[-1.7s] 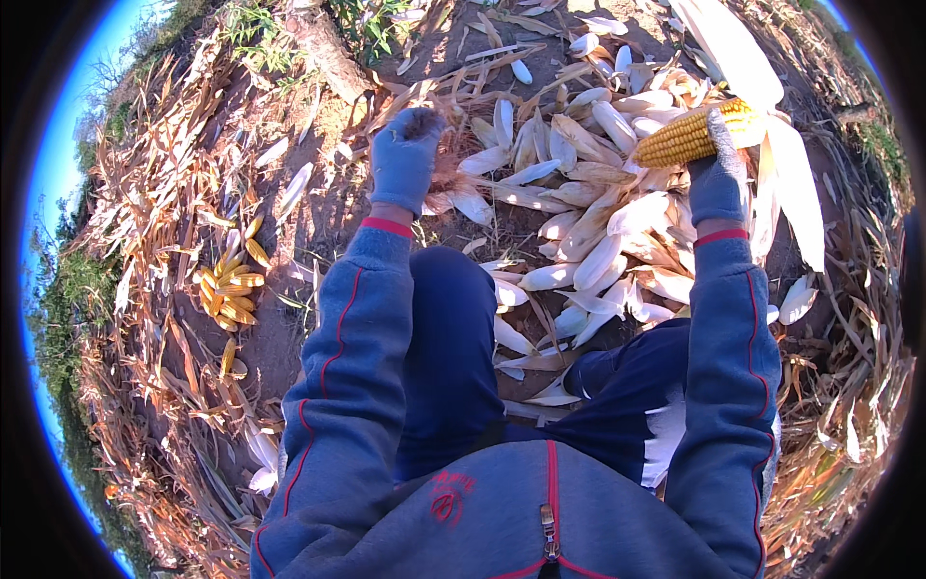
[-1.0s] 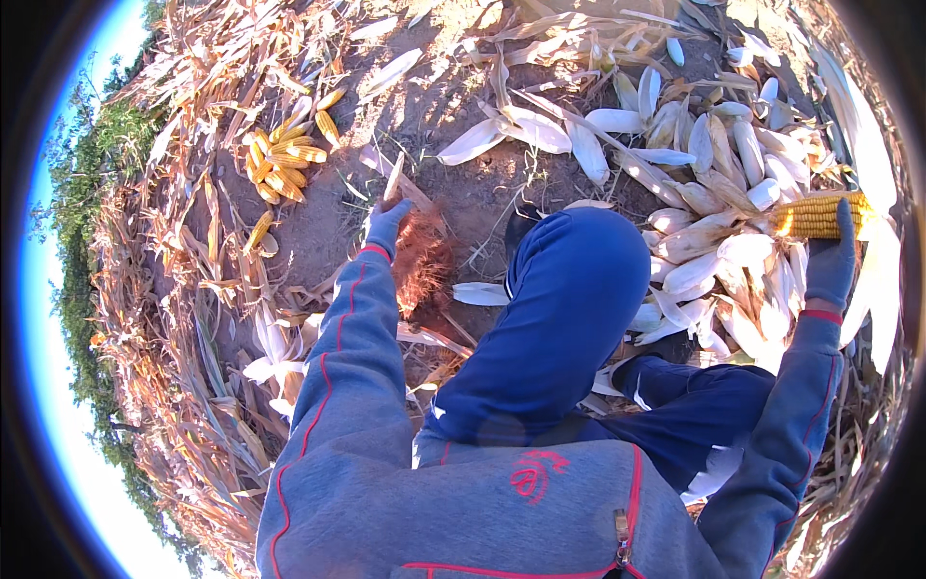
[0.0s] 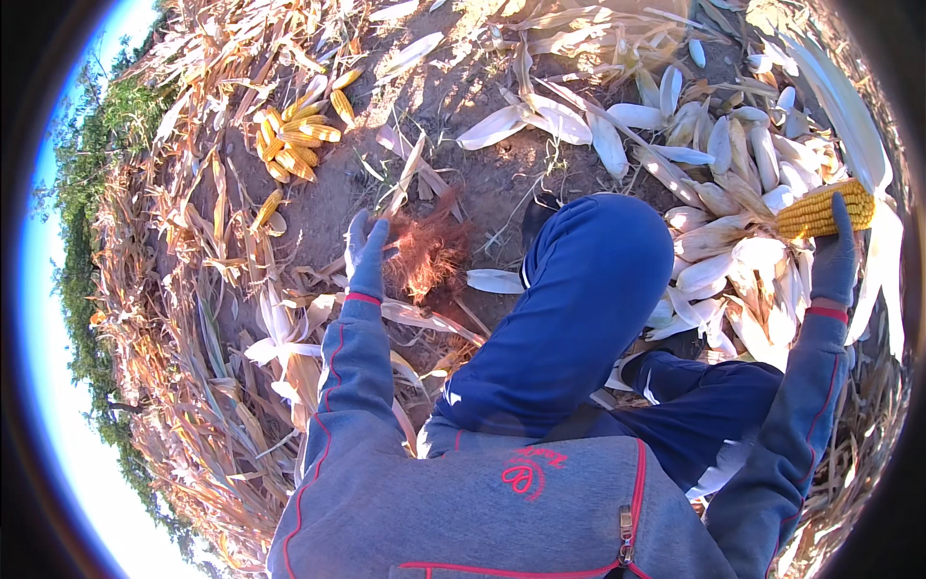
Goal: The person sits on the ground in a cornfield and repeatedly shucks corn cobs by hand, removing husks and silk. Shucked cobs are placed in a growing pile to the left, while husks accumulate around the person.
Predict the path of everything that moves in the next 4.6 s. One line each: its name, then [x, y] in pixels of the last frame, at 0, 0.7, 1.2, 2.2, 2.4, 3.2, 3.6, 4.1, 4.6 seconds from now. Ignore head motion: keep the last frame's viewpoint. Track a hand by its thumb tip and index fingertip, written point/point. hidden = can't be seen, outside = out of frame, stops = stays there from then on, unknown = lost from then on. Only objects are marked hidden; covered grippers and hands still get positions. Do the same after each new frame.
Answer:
large yellow corn cob: [825, 210] [823, 209] [815, 218] [794, 225] [795, 233] [794, 259] [796, 253] [782, 258] [743, 263]
bunch of pale corn husks: [878, 195] [879, 197] [862, 186] [825, 104] [833, 130] [844, 244] [861, 240] [867, 241] [805, 174]
left hand: [385, 228]/[369, 216] [396, 326]/[388, 334] [355, 323]/[354, 330] [782, 251]/[782, 233] [783, 263]/[784, 242] [762, 292]/[789, 234] [760, 258]/[798, 220] [767, 297]/[775, 262] [733, 266]/[750, 237]
right hand: [839, 205]/[835, 194] [835, 205]/[833, 193] [819, 206]/[825, 189] [792, 258]/[788, 224] [810, 242]/[818, 217] [851, 229]/[838, 212] [869, 242]/[863, 225] [869, 229]/[869, 227] [819, 205]/[809, 202]

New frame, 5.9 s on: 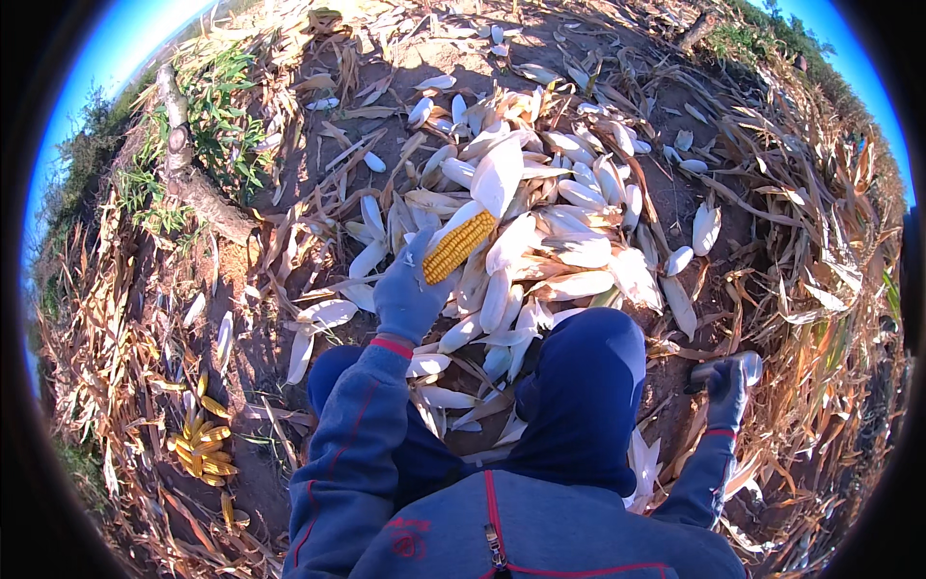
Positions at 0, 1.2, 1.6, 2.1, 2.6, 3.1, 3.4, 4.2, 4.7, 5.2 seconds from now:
large yellow corn cob: [459, 246] [484, 233] [291, 264] hidden hidden hidden hidden hidden hidden hidden
tapered ear of corn: hidden hidden [462, 332] [462, 332] [462, 332] [462, 332] [466, 332] [446, 271] [443, 264] [452, 248]
white inner husk leaf: [496, 177] [535, 118] [691, 405] hidden hidden hidden hidden hidden hidden hidden
left hand: [450, 283]/[429, 229] [488, 280]/[468, 245] [298, 267]/[310, 268] [154, 314]/[163, 308] [359, 220]/[369, 212] [358, 222]/[367, 216] [381, 222]/[388, 218] [460, 259]/[450, 232] [458, 257]/[440, 231] [438, 228]/[433, 213]
right hand: [738, 366]/[730, 361] [521, 132]/[516, 152] [704, 419]/[719, 409] [684, 341]/[684, 340] [536, 313]/[535, 310] [495, 365]/[501, 365] [473, 339]/[473, 335] [448, 204]/[448, 205] [447, 219]/[450, 218] [459, 206]/[463, 206]

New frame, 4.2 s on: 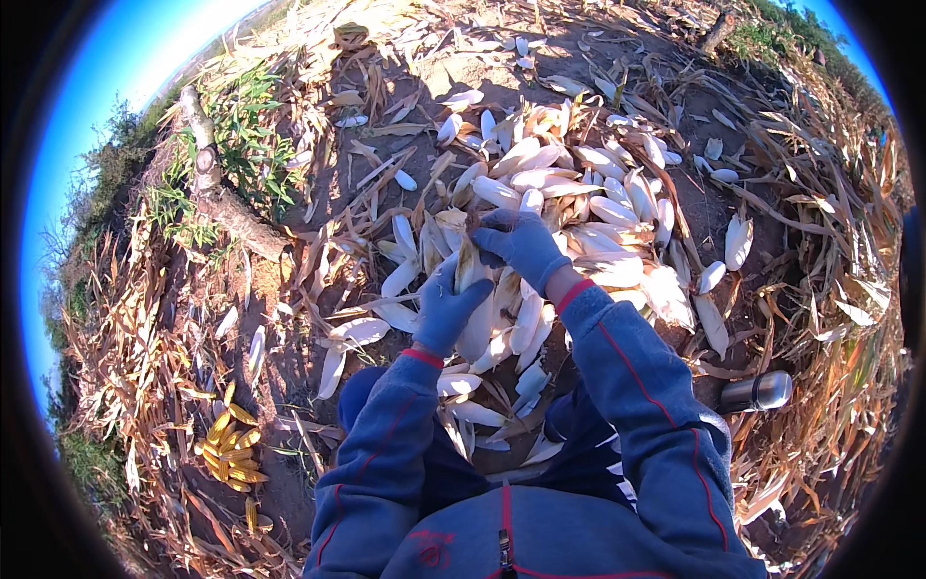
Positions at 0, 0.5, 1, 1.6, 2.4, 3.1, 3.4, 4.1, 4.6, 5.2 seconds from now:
tapered ear of corn: [473, 297] [471, 289] [479, 273] [457, 267] [589, 237] [504, 188] [514, 236] [401, 262] [435, 256] [465, 263]
tuft of reddish corn silk: hidden hidden hidden hidden hidden hidden hidden hidden [401, 214] [428, 209]
left hand: [486, 286]/[476, 258] [485, 283]/[466, 257] [463, 256]/[459, 239] [448, 249]/[457, 267] [301, 269]/[320, 265] [467, 277]/[458, 267] [459, 247]/[494, 267] [393, 241]/[395, 235] [446, 249]/[420, 237] [472, 267]/[463, 244]
right hand: [472, 233]/[472, 232] [472, 247]/[476, 244] [484, 233]/[488, 232] [466, 263]/[464, 254] [612, 204]/[617, 203] [569, 178]/[562, 165] [542, 190]/[531, 176] [463, 295]/[454, 301] [466, 253]/[478, 235] [470, 226]/[466, 230]

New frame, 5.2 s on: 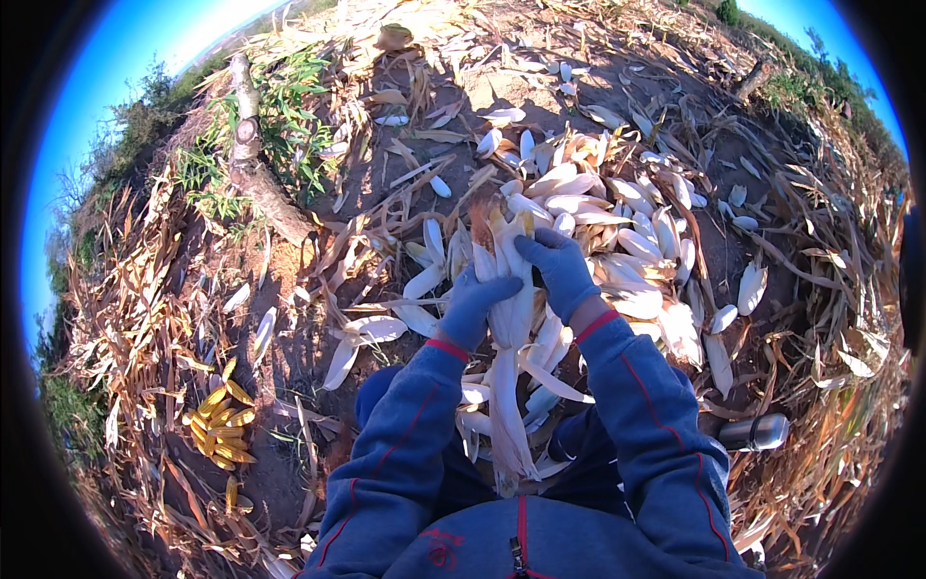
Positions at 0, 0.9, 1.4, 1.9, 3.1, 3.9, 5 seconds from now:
tapered ear of corn: [505, 275] [511, 293] [437, 296] [476, 285] [525, 253] [637, 201] [537, 257]
tuft of reddish corn silk: [480, 217] [475, 241] [367, 251] [412, 235] [416, 253] [347, 427] hidden
left hand: [517, 279]/[507, 256] [475, 248]/[482, 254] [369, 240]/[393, 253] [421, 233]/[443, 251] [428, 246]/[452, 253] [357, 441]/[331, 433] [499, 319]/[470, 247]
right hand: [519, 240]/[513, 242] [524, 246]/[526, 242] [577, 236]/[590, 229] [500, 325]/[498, 278] [516, 250]/[526, 236] [632, 201]/[628, 188] [521, 270]/[531, 238]

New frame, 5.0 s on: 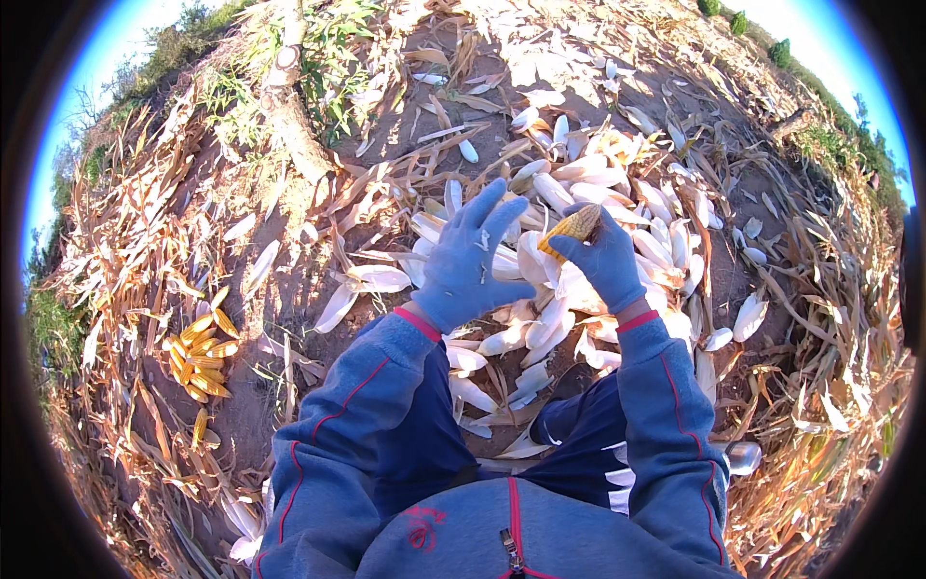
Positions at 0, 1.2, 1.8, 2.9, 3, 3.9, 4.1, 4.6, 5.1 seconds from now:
tapered ear of corn: [570, 232] [524, 254] [500, 265] [501, 293] [502, 292] [547, 277] [555, 280] [552, 296] [530, 264]
bunch of pale corn husks: hidden [479, 198] [507, 180] [523, 196] [523, 195] [599, 190] [591, 199] [571, 195] [686, 181]
left hand: [523, 284]/[511, 206] [489, 211]/[502, 213] [495, 216]/[505, 216] [513, 228]/[513, 229] [512, 224]/[513, 224] [557, 301]/[545, 269] [558, 303]/[542, 273] [557, 319]/[550, 288] [523, 278]/[521, 253]
right hand: [553, 241]/[566, 213] [535, 277]/[535, 245] [564, 235]/[555, 245] [524, 254]/[524, 243] [508, 272]/[514, 249] [578, 215]/[579, 204] [592, 205]/[583, 206] [563, 215]/[568, 217] [681, 201]/[676, 195]

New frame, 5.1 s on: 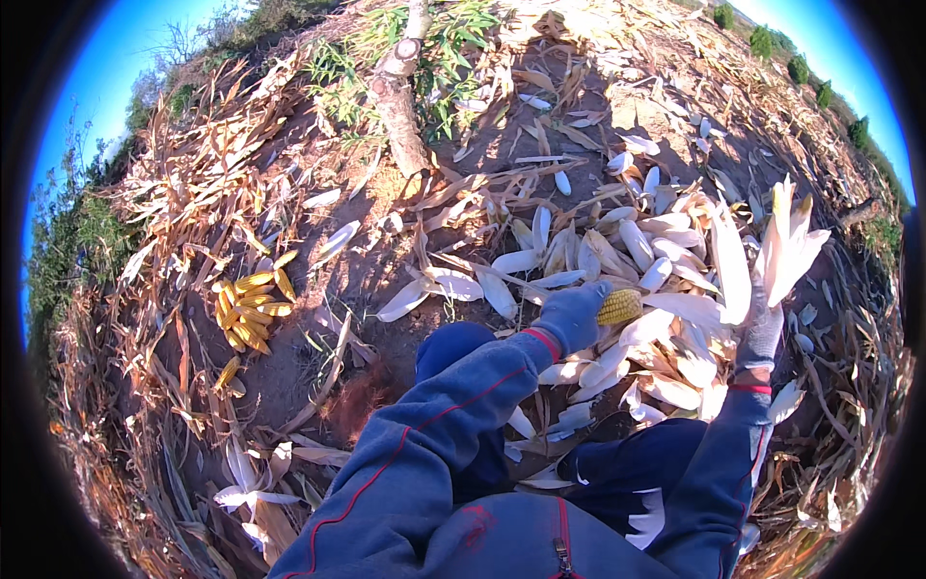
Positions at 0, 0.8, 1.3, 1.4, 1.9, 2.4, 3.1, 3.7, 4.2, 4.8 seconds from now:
ear of corn in white husk with dark silk: hidden [603, 365] [603, 365] [603, 365] [584, 369] [580, 302] [608, 308] [613, 297] [601, 285] [635, 285]
left hand: [601, 319]/[604, 295] [252, 243]/[261, 248] [511, 218]/[521, 216] [535, 234]/[544, 232] [539, 232]/[545, 232] [569, 266]/[562, 262] [575, 258]/[578, 269] [579, 250]/[583, 258] [560, 247]/[564, 250] [590, 258]/[606, 259]
right hand: [757, 279]/[752, 271] [694, 537]/[695, 540] [642, 339]/[645, 347] [610, 362]/[618, 364] [584, 356]/[602, 356] [568, 314]/[580, 291] [595, 319]/[601, 290] [605, 307]/[608, 272] [588, 287]/[604, 257] [680, 240]/[671, 238]

